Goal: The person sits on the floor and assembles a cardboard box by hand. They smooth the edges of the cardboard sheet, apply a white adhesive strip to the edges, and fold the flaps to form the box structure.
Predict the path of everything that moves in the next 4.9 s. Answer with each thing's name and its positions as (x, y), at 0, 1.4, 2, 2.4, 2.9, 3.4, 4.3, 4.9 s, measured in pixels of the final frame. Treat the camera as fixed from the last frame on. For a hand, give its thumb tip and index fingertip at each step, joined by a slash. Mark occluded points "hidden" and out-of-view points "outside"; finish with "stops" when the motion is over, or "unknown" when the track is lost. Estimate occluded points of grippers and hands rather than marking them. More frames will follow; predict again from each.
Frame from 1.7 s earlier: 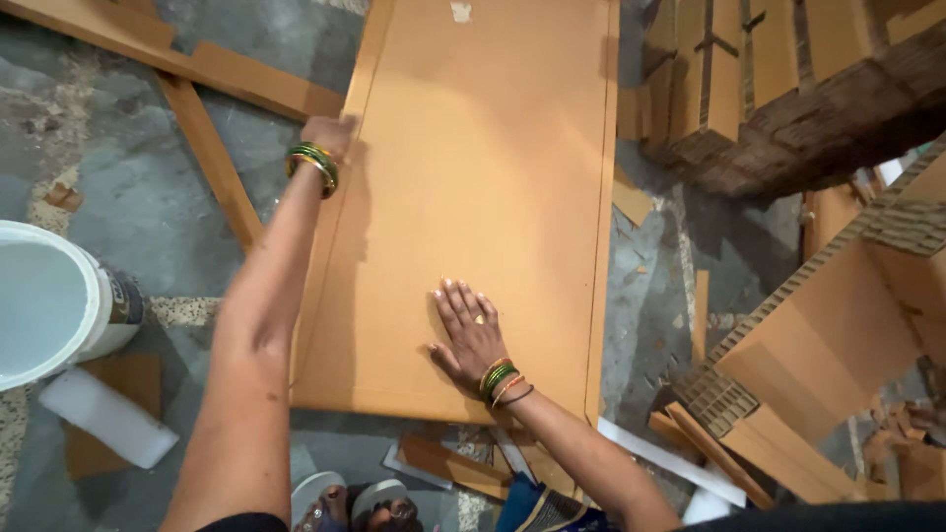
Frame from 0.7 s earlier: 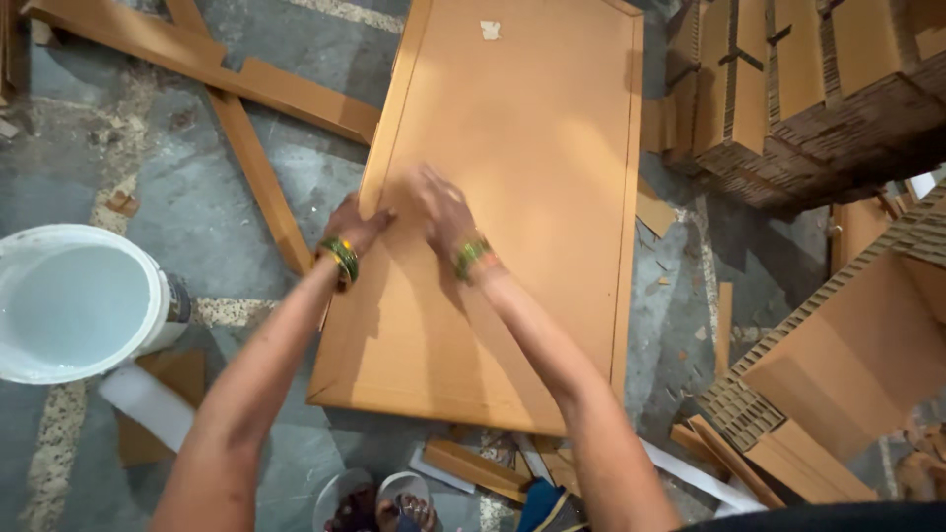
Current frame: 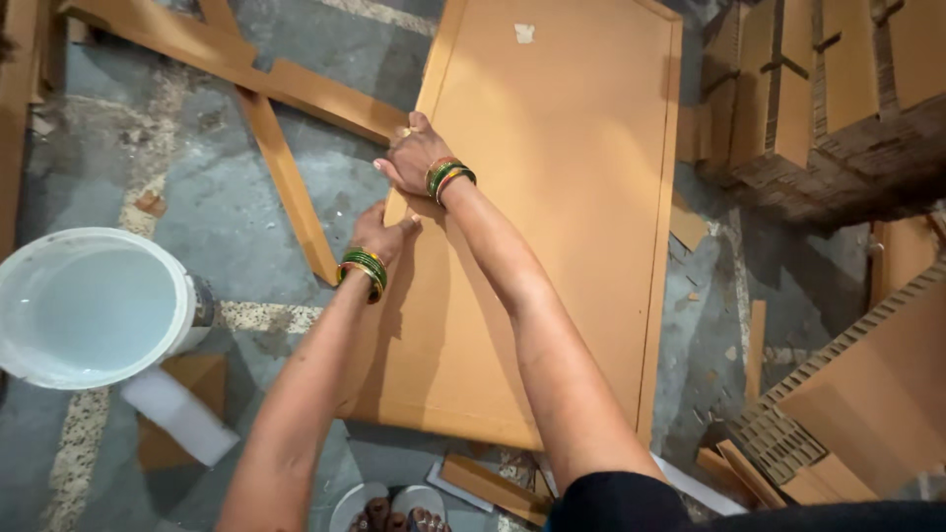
left hand: (416, 217)/(406, 208) (414, 262)/(375, 240) (395, 273)/(377, 281) (392, 306)/(361, 307) (393, 308)/(361, 300) (378, 342)/(370, 336) (371, 265)/(377, 239) (391, 148)/(423, 134)
right hand: (377, 166)/(402, 169) (357, 221)/(384, 214) (361, 208)/(385, 209) (336, 281)/(370, 280) (341, 281)/(370, 278) (342, 322)/(372, 314) (438, 314)/(454, 267) (440, 315)/(453, 265)

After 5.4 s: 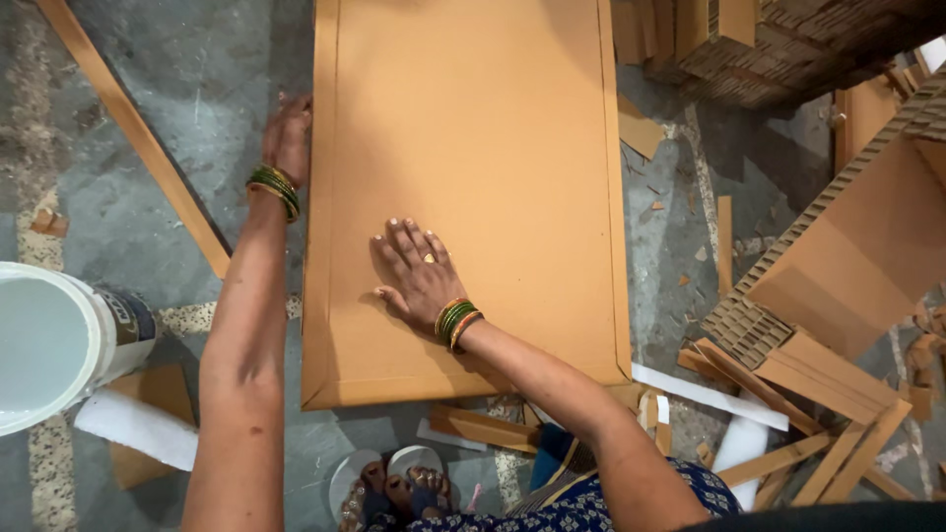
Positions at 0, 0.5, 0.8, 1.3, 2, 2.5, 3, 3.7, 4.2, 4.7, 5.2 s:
left hand: (307, 116)/(317, 97) (303, 129)/(325, 137) (297, 305)/(268, 328) (274, 173)/(279, 153) (324, 123)/(269, 84) (314, 114)/(269, 86) (252, 275)/(223, 251) (224, 378)/(214, 388) (352, 479)/(335, 468) (338, 464)/(323, 452) (342, 454)/(329, 440)
right hand: (380, 287)/(381, 234) (382, 287)/(384, 233) (399, 291)/(406, 245) (437, 435)/(439, 377) (438, 416)/(435, 369) (431, 407)/(428, 364) (429, 405)/(428, 362) (597, 329)/(610, 307) (758, 410)/(764, 418) (580, 505)/(582, 497) (641, 526)/(643, 511)

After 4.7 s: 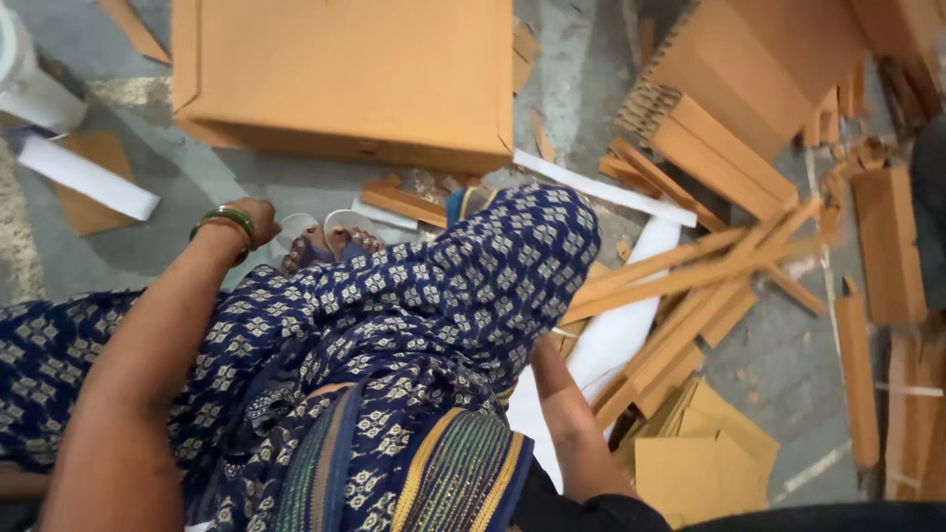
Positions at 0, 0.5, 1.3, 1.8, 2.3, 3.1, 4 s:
short brown cardboard edge strip: (630, 179) (630, 179) (630, 179) (630, 179) (576, 146) (459, 75) (425, 117)
left hand: (276, 229)/(263, 224) (279, 221)/(268, 215) (236, 232)/(223, 225) (327, 186)/(324, 174) (220, 226)/(213, 212) (357, 9)/outside (331, 6)/outside
right hand: (504, 272)/(507, 267) (565, 298)/(569, 291) (608, 176)/(608, 166) (764, 111)/(765, 109) (580, 200)/(579, 199) (620, 69)/(648, 60) (558, 119)/(500, 126)

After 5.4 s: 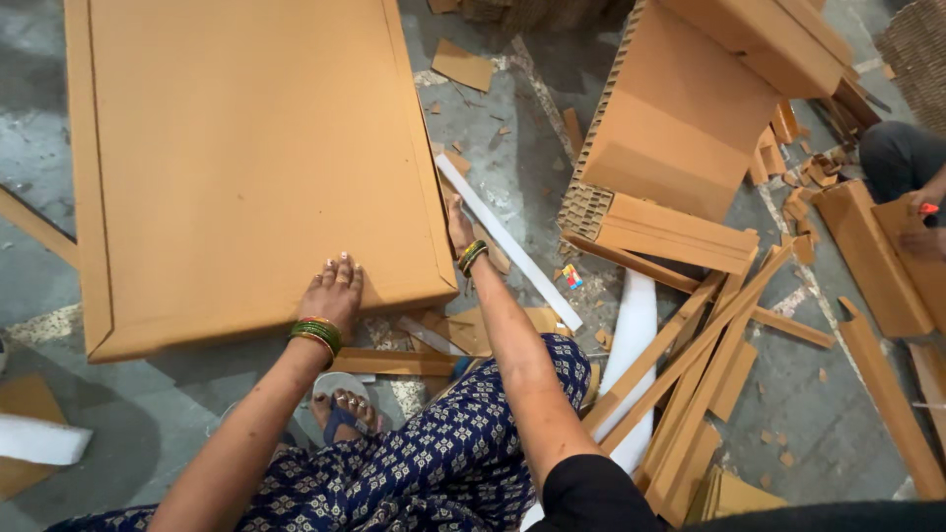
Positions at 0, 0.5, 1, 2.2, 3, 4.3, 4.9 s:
left hand: (346, 310)/(356, 264) (342, 326)/(352, 263) (344, 309)/(354, 272) (349, 303)/(356, 272) (348, 302)/(357, 270) (418, 289)/(391, 268) (386, 322)/(389, 281)
right hand: (456, 193)/(432, 203) (435, 189)/(422, 199) (432, 182)/(432, 170) (447, 158)/(432, 155) (435, 158)/(432, 153) (449, 226)/(452, 205) (443, 180)/(430, 181)

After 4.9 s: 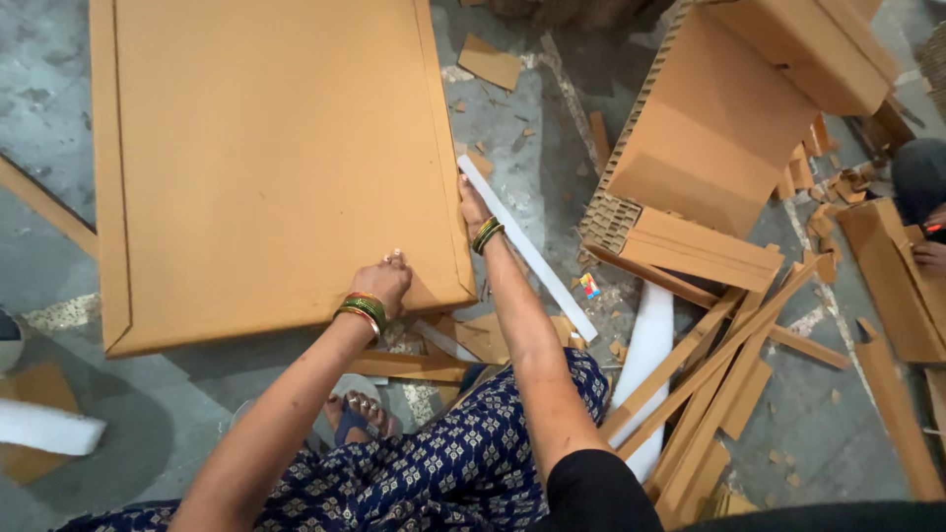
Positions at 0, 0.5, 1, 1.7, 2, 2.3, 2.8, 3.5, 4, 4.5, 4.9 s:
short brown cardboard edge strip: hidden hidden hidden (486, 90) (314, 192) (219, 337) (418, 349) (374, 351) (248, 294) (256, 264) (261, 279)
short white foam piece: (46, 427) (46, 427) (46, 427) (46, 427) (46, 427) (46, 427) (51, 420) outside outside outside outside
left hand: (397, 309)/(403, 269) (397, 304)/(403, 263) (397, 299)/(402, 261) (406, 299)/(405, 261) (315, 213)/(330, 219) (225, 328)/(244, 332) (371, 411)/(373, 410) (375, 389)/(382, 396) (242, 319)/(287, 317) (264, 316)/(302, 320) (267, 312)/(305, 315)
right hand: (462, 170)/(448, 169) (458, 175)/(439, 174) (458, 175)/(446, 172) (477, 157)/(489, 141) (360, 228)/(380, 178) (216, 254)/(206, 222) (98, 438)/(70, 412) (10, 425)/outside outside outside outside

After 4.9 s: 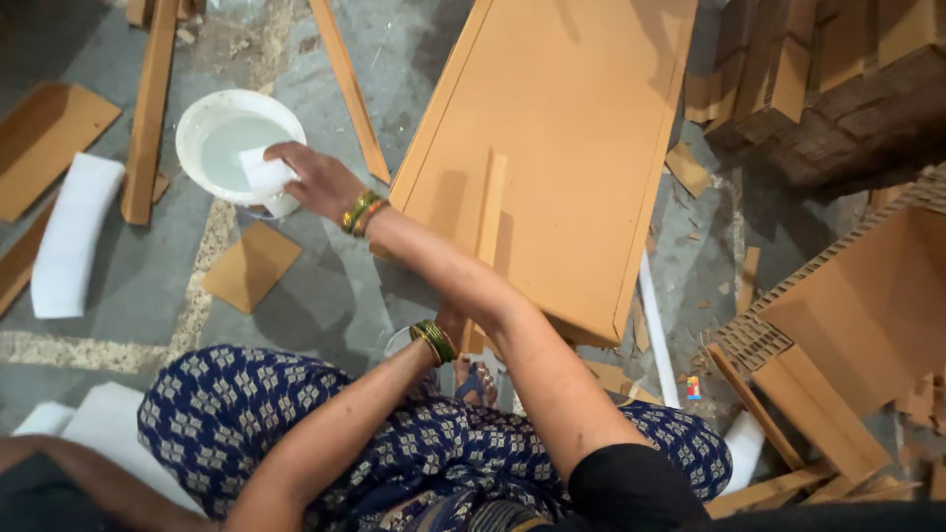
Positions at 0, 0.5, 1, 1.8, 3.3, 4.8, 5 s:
short brown cardboard edge strip: (486, 248) (377, 171) (431, 194) (567, 274) (673, 353) (659, 360) (645, 358)
short white foam piece: (268, 167) (283, 129) outside (664, 269) (702, 394) (790, 369) (765, 367)
left hand: (477, 275)/(497, 293) (421, 243)/(445, 254) (411, 232)/(434, 244) (539, 264)/(541, 293) (649, 345)/(636, 369) (631, 351)/(618, 373) (628, 350)/(616, 372)
right hand: (275, 182)/(258, 148) (301, 138)/(290, 139) (341, 17)/outside (660, 285)/(670, 256) (690, 387)/(707, 383) (774, 351)/(786, 363) (752, 349)/(764, 358)

